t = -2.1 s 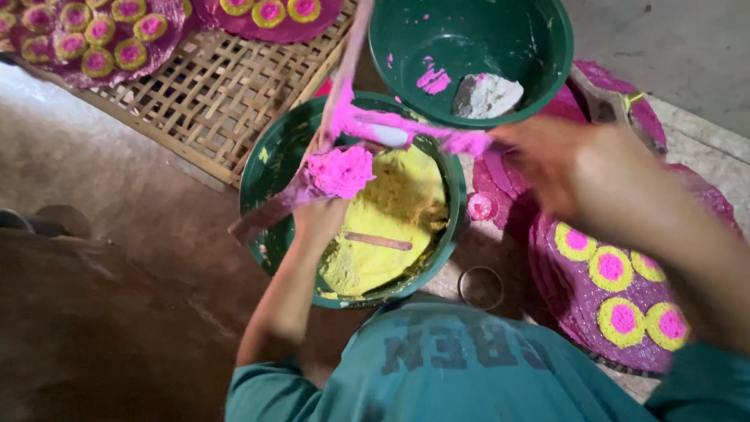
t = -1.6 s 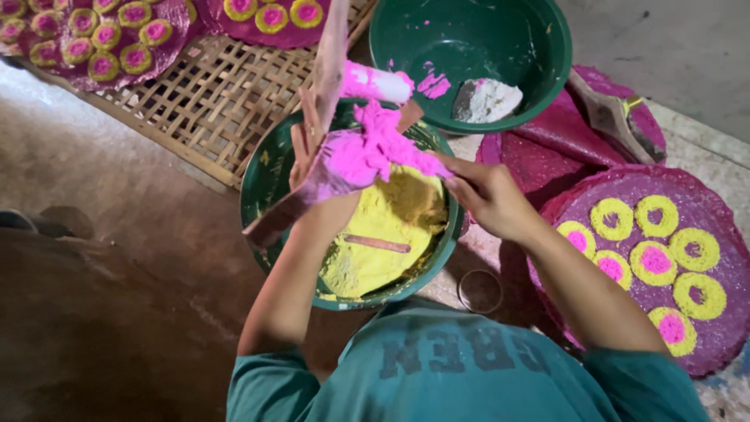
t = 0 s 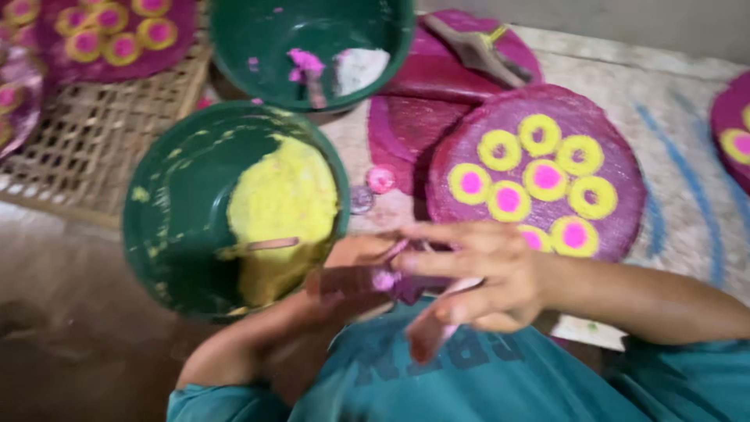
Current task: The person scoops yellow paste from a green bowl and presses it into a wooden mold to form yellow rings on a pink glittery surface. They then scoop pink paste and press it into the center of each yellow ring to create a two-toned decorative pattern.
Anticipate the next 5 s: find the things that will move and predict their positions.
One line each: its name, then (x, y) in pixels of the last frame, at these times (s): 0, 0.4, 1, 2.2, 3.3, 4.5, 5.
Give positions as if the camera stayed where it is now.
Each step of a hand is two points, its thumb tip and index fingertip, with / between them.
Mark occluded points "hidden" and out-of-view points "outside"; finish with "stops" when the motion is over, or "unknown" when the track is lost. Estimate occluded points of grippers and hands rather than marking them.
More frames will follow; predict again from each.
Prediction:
pink-stained wooden press: (404, 287) (458, 259) (723, 204) (548, 211) (592, 193) (588, 133) (559, 120)
pink mesh sheet with paste rings: (536, 182) (536, 182) (519, 200) (518, 174) stops
round turntable with glittery pink mesh: (536, 188) (536, 188) (516, 205) (508, 185) stops
left hand: (405, 293)/(413, 252) (493, 284)/(488, 240) (452, 263)/(425, 240) (480, 146)/(503, 152) (532, 122)/(546, 126) (532, 55)/(552, 65) (500, 52)/(520, 58)
right hand: (463, 309)/(428, 299) (571, 329)/(516, 282) (697, 278)/(698, 237) (609, 221)/(599, 256) (652, 202)/(643, 239) (645, 135)/(628, 170) (605, 120)/(599, 144)

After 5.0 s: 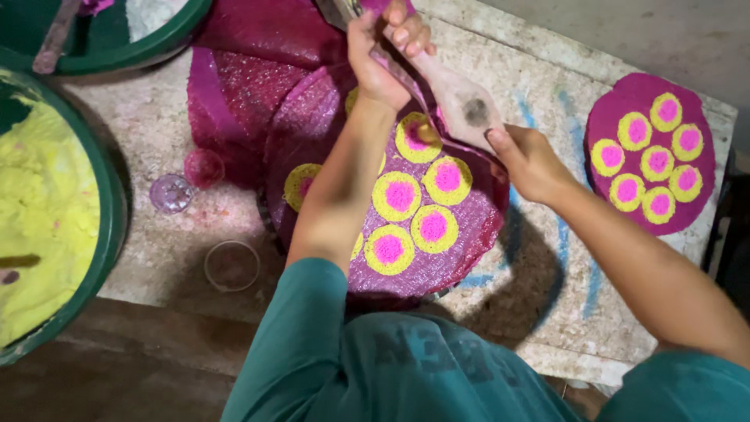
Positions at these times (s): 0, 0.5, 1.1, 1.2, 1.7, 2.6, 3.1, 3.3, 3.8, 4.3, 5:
pink-stained wooden press: (457, 105) (480, 29) (465, 46) (479, 61) (479, 61) (479, 61) (479, 61) (479, 61) (479, 61) (479, 61) (484, 74)
pink mesh sheet with paste rings: (387, 182) (387, 182) (387, 182) (387, 182) (386, 193) (394, 192) (485, 235) (620, 268) (663, 272) (640, 261) (640, 261)
left hand: (367, 6)/(392, 23) (199, 165)/(228, 154) (255, 217)/(250, 199) (259, 216)/(254, 197) (265, 203)/(257, 198) (271, 178)/(267, 175) (368, 190)/(367, 186) (526, 202)/(525, 192) (618, 205)/(639, 184) (326, 197)/(319, 176) (227, 256)/(210, 259)
right hand: (489, 128)/(482, 153) (491, 78)/(508, 73) (495, 108)/(504, 96) (484, 146)/(489, 137) (482, 174)/(490, 166) (500, 184)/(506, 182) (606, 225)/(606, 225) (740, 288)/(741, 288) (742, 334)/outside (594, 265)/(603, 256) (489, 130)/(523, 102)

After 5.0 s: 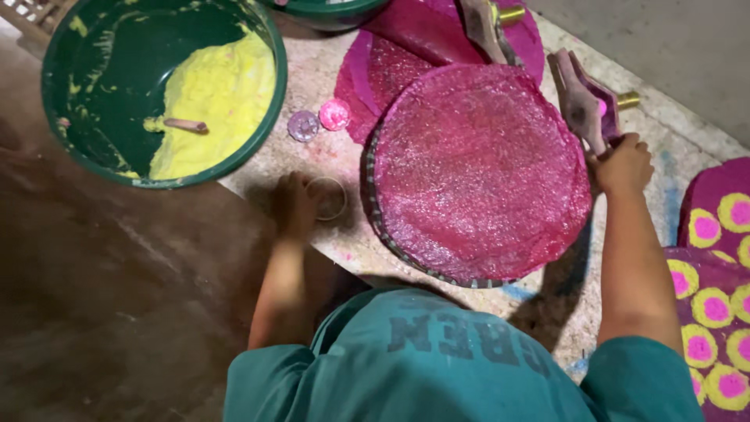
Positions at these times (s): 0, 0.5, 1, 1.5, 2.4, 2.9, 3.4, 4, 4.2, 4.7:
pink-stained wooden press: (589, 108) (591, 88) (358, 6) stops
yellow-stained wooden press: (484, 26) (484, 26) (495, 8) (520, 16) (243, 248) (94, 123) (63, 143) (61, 120) (169, 132) (179, 120)
yellow-stained wooden spatula: (182, 124) (182, 124) (182, 124) (182, 124) (182, 124) (182, 124) (190, 118) (171, 146) (192, 100) (137, 93)
white plastic ring: (325, 198) (398, 180) (460, 195) stops
left hand: (319, 187)/(307, 184) (375, 168)/(374, 167) (388, 221)/(395, 212) (404, 177)/(393, 120) (228, 244)/(250, 226) (124, 151)/(118, 137) (69, 127)/(5, 102) (71, 105)/outside (152, 116)/(110, 62) (175, 124)/(149, 68)
right hand: (583, 149)/(625, 132) (583, 106)/(600, 81) (504, 41)/(528, 20) (545, 86)/(546, 72) (361, 292)/(367, 261) (188, 83)/(158, 18) (234, 129)/(213, 126) (234, 153)/(196, 140) (285, 98)/(244, 81) (250, 118)/(200, 83)

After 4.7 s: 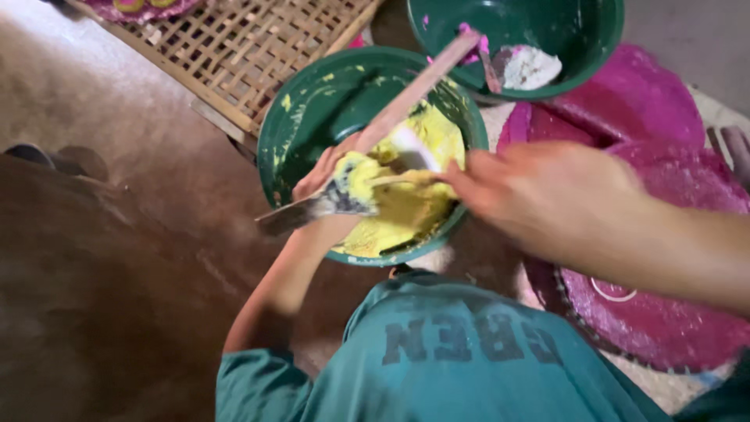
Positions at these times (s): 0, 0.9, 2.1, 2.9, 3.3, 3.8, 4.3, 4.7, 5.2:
yellow-stained wooden press: (354, 176) (333, 135) (391, 156) (357, 188) (307, 168) (244, 176) (236, 182) (241, 182) (237, 187)
yellow-stained wooden spatula: (410, 178) (401, 138) (448, 164) (390, 192) (367, 183) (424, 129) stops
left hand: (368, 184)/(366, 140) (347, 135)/(327, 112) (381, 156)/(354, 107) (379, 200)/(368, 155) (334, 168)/(311, 140) (263, 155)/(210, 136) (259, 164)/(193, 145) (266, 170)/(239, 161) (256, 161)/(214, 150)
right hand: (496, 203)/(447, 168) (441, 181)/(430, 153) (480, 175)/(466, 168) (437, 212)/(424, 199) (400, 209)/(386, 190) (336, 197)/(310, 155) (301, 199)/(279, 168) (297, 201)/(274, 165) (321, 165)/(290, 146)

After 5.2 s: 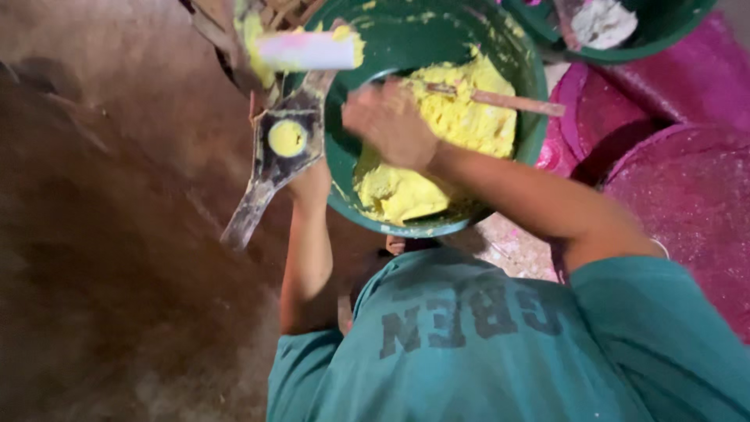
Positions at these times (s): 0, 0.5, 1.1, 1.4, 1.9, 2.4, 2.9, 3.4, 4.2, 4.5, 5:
yellow-stained wooden press: (287, 135) (298, 105) (728, 354) outside outside outside outside (733, 322) outside outside outside
white plastic ring: (659, 249) (659, 249) (659, 249) (659, 249) (659, 249) (659, 249) (659, 249) (659, 249) (656, 309) (662, 260) (665, 295)
round turntable with glittery pink mesh: (686, 217) (686, 217) (686, 217) (686, 217) (686, 217) (686, 217) (686, 217) (686, 217) (686, 217) outside (727, 311)
left hand: (313, 109)/(269, 86) (322, 119)/(303, 100) (640, 349)/(655, 326) (695, 415)/(705, 399) outside (705, 240)/(737, 250) (675, 236)/(693, 245) (673, 209)/(692, 228) (665, 346)/(702, 273) (621, 228)/(618, 194) (649, 315)/(668, 309)
right hand: (374, 126)/(347, 97) (392, 98)/(416, 34) outside outside outside outside outside outside/(722, 361) outside outside outside

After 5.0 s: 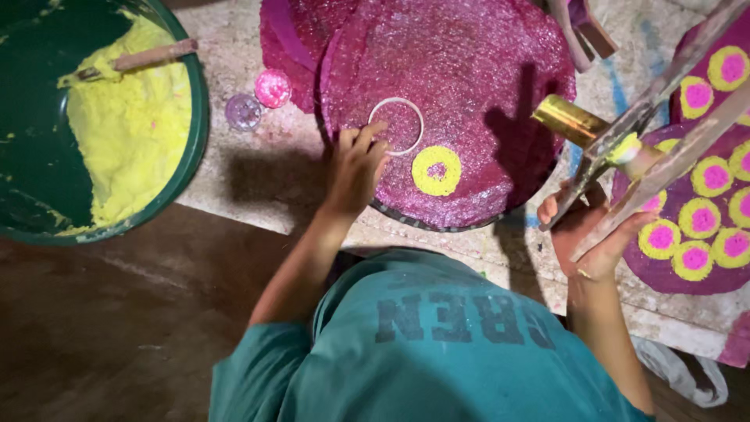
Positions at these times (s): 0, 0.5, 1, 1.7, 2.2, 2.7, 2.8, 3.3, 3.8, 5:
yellow-stained wooden press: (633, 152) (621, 155) (454, 138) (408, 119) (383, 116) (537, 72) (555, 86) (589, 139) (608, 163) (271, 412)
white plastic ring: (396, 127) (383, 138) (382, 143) (382, 143) (382, 143) (382, 143) (381, 141) (387, 135) (395, 79) (401, 146)
left hand: (387, 154)/(391, 140) (359, 130)/(362, 113) (324, 82)/(384, 45) (275, 66)/(304, 81) (243, 56)/(281, 73) (389, 141)/(369, 81) (391, 175)/(371, 96) (388, 164)/(380, 102) (377, 68)/(375, 52) (261, 259)/(258, 204)
right hand: (660, 223)/(576, 189) (646, 227)/(567, 189) (517, 163)/(481, 192) (446, 120)/(480, 155) (422, 123)/(438, 142) (579, 105)/(550, 147) (610, 123)/(551, 154) (627, 190)/(556, 186) (631, 221)/(568, 195) outside/(351, 395)

